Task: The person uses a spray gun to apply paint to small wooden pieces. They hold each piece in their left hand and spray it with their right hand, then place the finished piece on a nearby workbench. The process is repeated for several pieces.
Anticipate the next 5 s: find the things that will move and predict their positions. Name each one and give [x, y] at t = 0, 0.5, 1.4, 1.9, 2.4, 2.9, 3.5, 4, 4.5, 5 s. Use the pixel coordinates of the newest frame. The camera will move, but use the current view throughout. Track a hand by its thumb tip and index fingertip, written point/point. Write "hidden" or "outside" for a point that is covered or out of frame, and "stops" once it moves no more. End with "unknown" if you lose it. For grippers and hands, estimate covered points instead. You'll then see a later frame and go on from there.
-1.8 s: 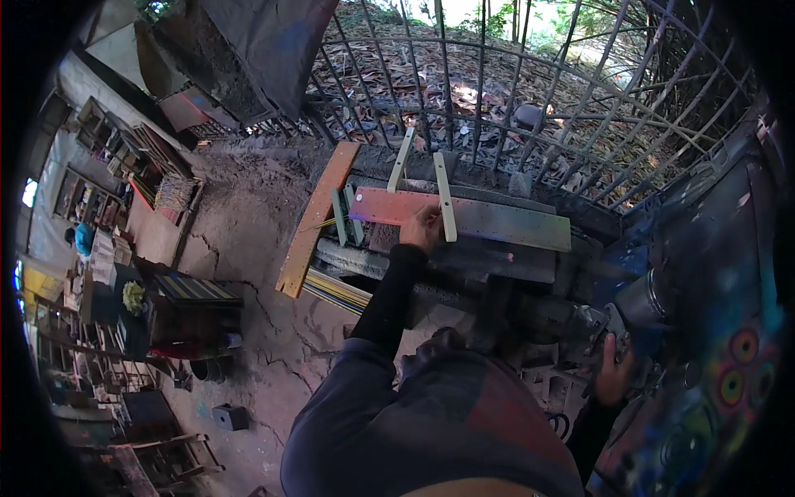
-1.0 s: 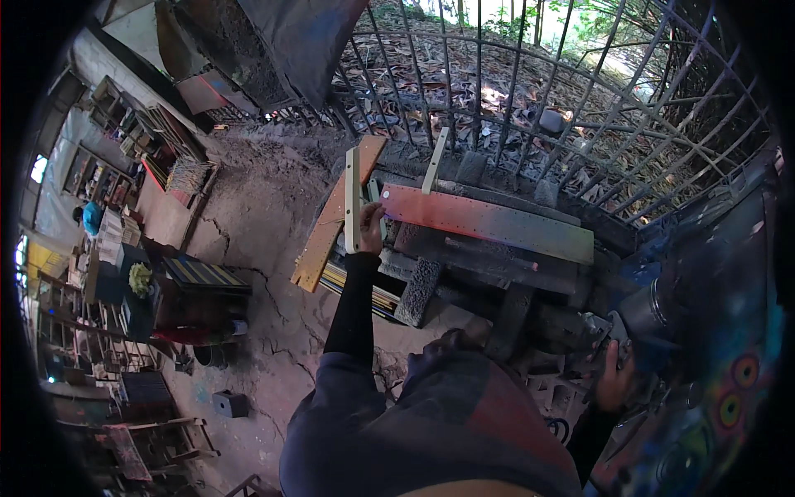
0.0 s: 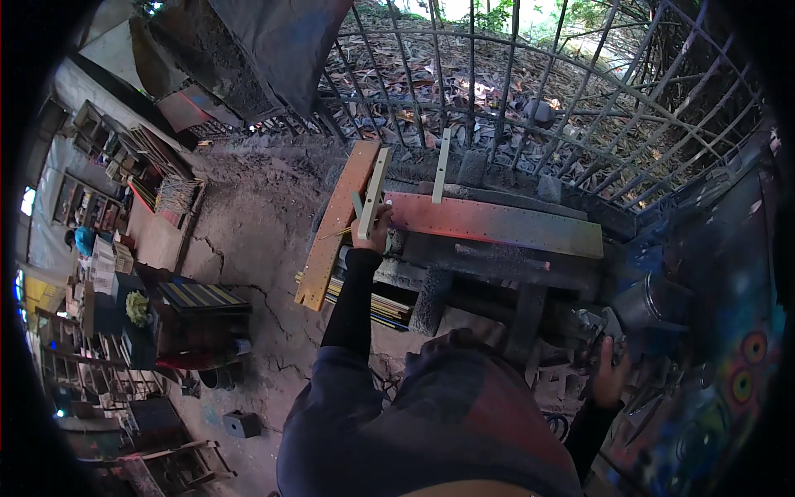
metal spray gun with paint cup: [625, 316] [616, 314] [614, 314] [609, 318] [607, 326] [617, 317] [654, 325] [693, 380] [708, 405] [722, 407]
pale green wooden piece on a stick: [358, 206] [358, 206] [358, 206] [361, 222] [363, 223] [313, 229] [373, 291] [693, 220] [700, 244] [694, 239]
left hand: [388, 213]/[388, 208] [391, 218]/[391, 211] [343, 230]/[341, 224] [342, 230]/[342, 226] [342, 231]/[343, 230] [314, 248]/[313, 248] [357, 256]/[339, 226] [647, 278]/[652, 264] [653, 286]/[662, 275] [646, 267]/[647, 265]
right hand: [609, 342]/[612, 339] [600, 339]/[596, 339] [597, 339]/[602, 336] [593, 343]/[593, 340] [588, 350]/[588, 346] [597, 346]/[596, 340] [628, 356]/[624, 348] [673, 397]/[676, 382] [686, 419]/[691, 406] [703, 422]/[709, 405]

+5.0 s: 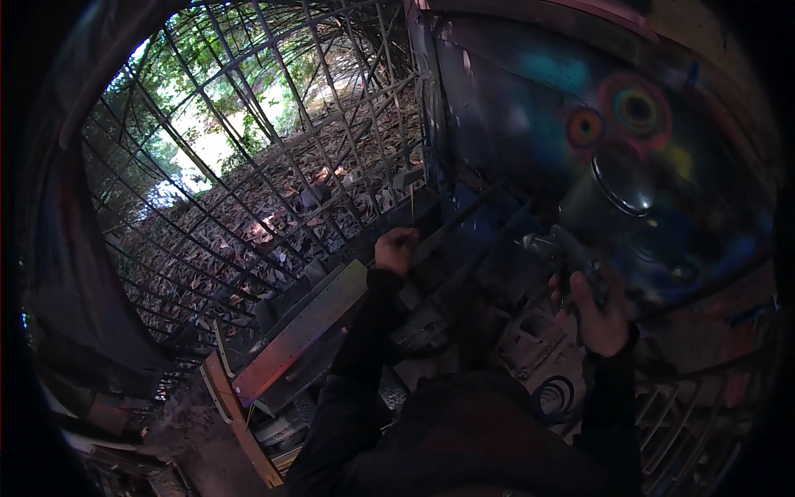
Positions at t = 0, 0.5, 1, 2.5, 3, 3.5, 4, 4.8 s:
metal spray gun with paint cup: [584, 231] [599, 193] [585, 190] [582, 207] [610, 188] [606, 132] [615, 144] [615, 165]
pale green wooden piece on a stick: [409, 178] [418, 163] [420, 159] [406, 155] [411, 181] [430, 202] [434, 196] [427, 186]
left hand: [414, 238]/[415, 234] [409, 215]/[410, 212] [406, 213]/[407, 207] [401, 214]/[403, 208] [399, 208]/[398, 207] [407, 218]/[410, 216] [414, 214]/[414, 213] [407, 211]/[408, 212]
right hand: [573, 275]/[568, 250] [589, 240]/[581, 212] [578, 240]/[570, 212] [571, 264]/[567, 225] [615, 221]/[599, 218] [608, 157]/[595, 171] [620, 176]/[605, 179] [620, 207]/[610, 207]

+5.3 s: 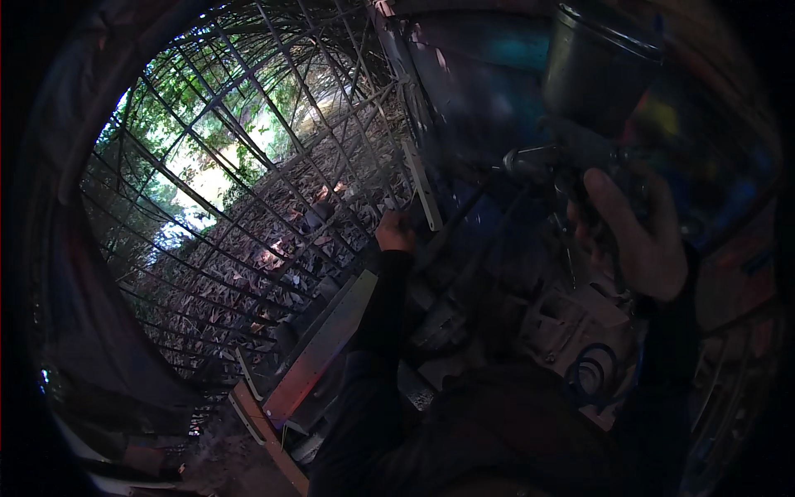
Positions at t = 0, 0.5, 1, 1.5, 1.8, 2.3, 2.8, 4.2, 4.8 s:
metal spray gun with paint cup: [581, 134] [579, 135] [556, 116] [557, 117] [559, 127] [560, 159] [558, 164] [631, 128] [628, 136]
pale green wooden piece on a stick: [421, 184] [411, 195] [418, 202] [419, 199] [419, 198] [414, 197] [412, 188] [400, 159] [417, 160]
left hand: [405, 216]/[406, 217] [406, 216]/[402, 222] [410, 224]/[406, 226] [409, 223]/[407, 224] [408, 224]/[406, 224] [406, 224]/[405, 224] [405, 226]/[405, 225] [418, 211]/[413, 209] [426, 216]/[425, 213]
right hand: [589, 176]/[582, 168] [584, 164]/[574, 157] [560, 148]/[551, 149] [560, 158]/[553, 157] [566, 169]/[559, 168] [569, 206]/[559, 189] [560, 212]/[549, 197] [645, 159]/[632, 169] [644, 176]/[628, 173]

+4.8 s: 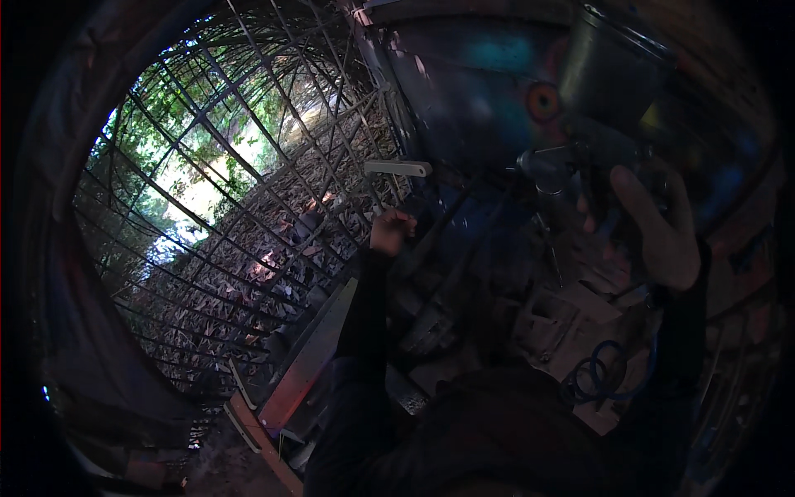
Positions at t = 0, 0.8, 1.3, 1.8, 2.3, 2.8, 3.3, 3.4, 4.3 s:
metal spray gun with paint cup: [596, 130] [600, 131] [584, 158] [564, 181] [534, 208] [518, 233] [519, 238] [526, 233] [571, 203]
right hand: [613, 170]/[599, 169] [615, 175]/[602, 172] [587, 204]/[573, 185] [553, 230]/[547, 198] [513, 264]/[515, 220] [502, 285]/[504, 241] [503, 289]/[505, 247] [509, 284]/[512, 241] [560, 258]/[557, 224]

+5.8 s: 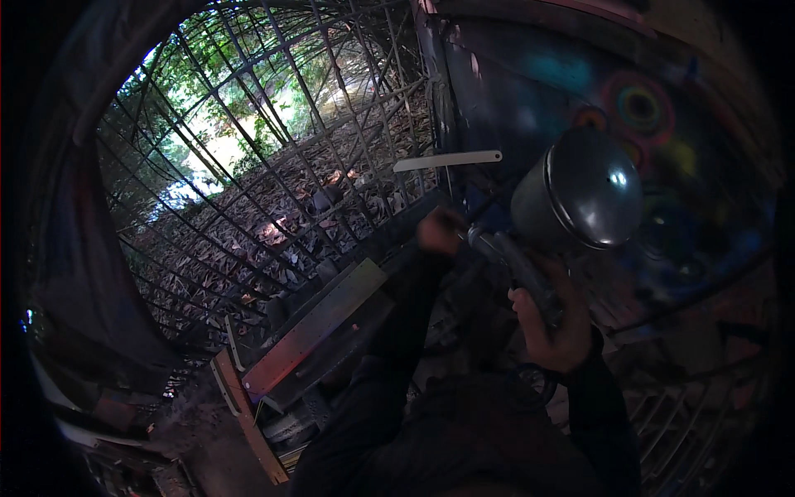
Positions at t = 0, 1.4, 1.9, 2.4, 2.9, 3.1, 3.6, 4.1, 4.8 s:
metal spray gun with paint cup: [537, 241] [558, 261] [616, 227] [604, 227] [571, 252] [559, 265] [587, 250] [609, 232] [559, 272]
pale green wooden piece on a stick: [447, 159] [428, 154] [412, 158] [429, 156] [443, 155] [445, 156] [433, 152] [412, 152] [415, 150]
left hand: [458, 224]/[456, 221] [435, 214]/[435, 210] [439, 213]/[438, 213] [446, 217]/[447, 217] [456, 217]/[455, 218] [456, 218]/[456, 218] [447, 215]/[447, 216] [434, 212]/[433, 214] [433, 212]/[431, 214]
right hand: [519, 297]/[524, 255] [550, 330]/[550, 281] [612, 279]/[607, 249] [595, 281]/[594, 252] [557, 322]/[564, 272] [549, 332]/[554, 283] [580, 312]/[584, 269] [605, 289]/[606, 257] [551, 341]/[556, 290]

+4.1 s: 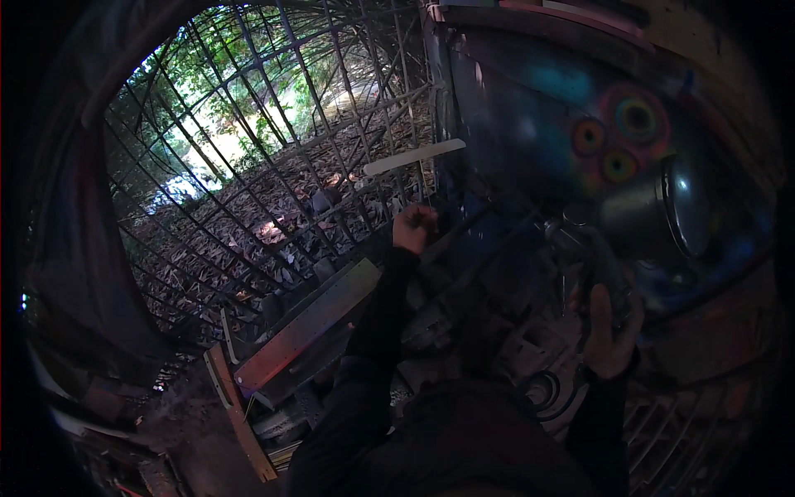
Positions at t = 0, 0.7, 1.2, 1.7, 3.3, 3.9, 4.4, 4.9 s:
metal spray gun with paint cup: [602, 234] [554, 269] [606, 235] [635, 184] [617, 173] [597, 195] [623, 195] [611, 208]
pale green wooden piece on a stick: [415, 155] [418, 154] [411, 155] [433, 191] [432, 197] [432, 192] [426, 174] [411, 167]
left hand: [433, 215]/[433, 216] [433, 215]/[431, 216] [427, 213]/[426, 214] [413, 219]/[412, 213] [403, 217]/[402, 213] [404, 217]/[401, 213] [428, 234]/[423, 234] [425, 231]/[421, 232]
right hand: [598, 288]/[600, 258] [545, 335]/[551, 286] [606, 302]/[612, 270] [646, 237]/[633, 223] [623, 199]/[611, 207] [615, 240]/[600, 223] [631, 235]/[616, 229] [612, 253]/[605, 242]

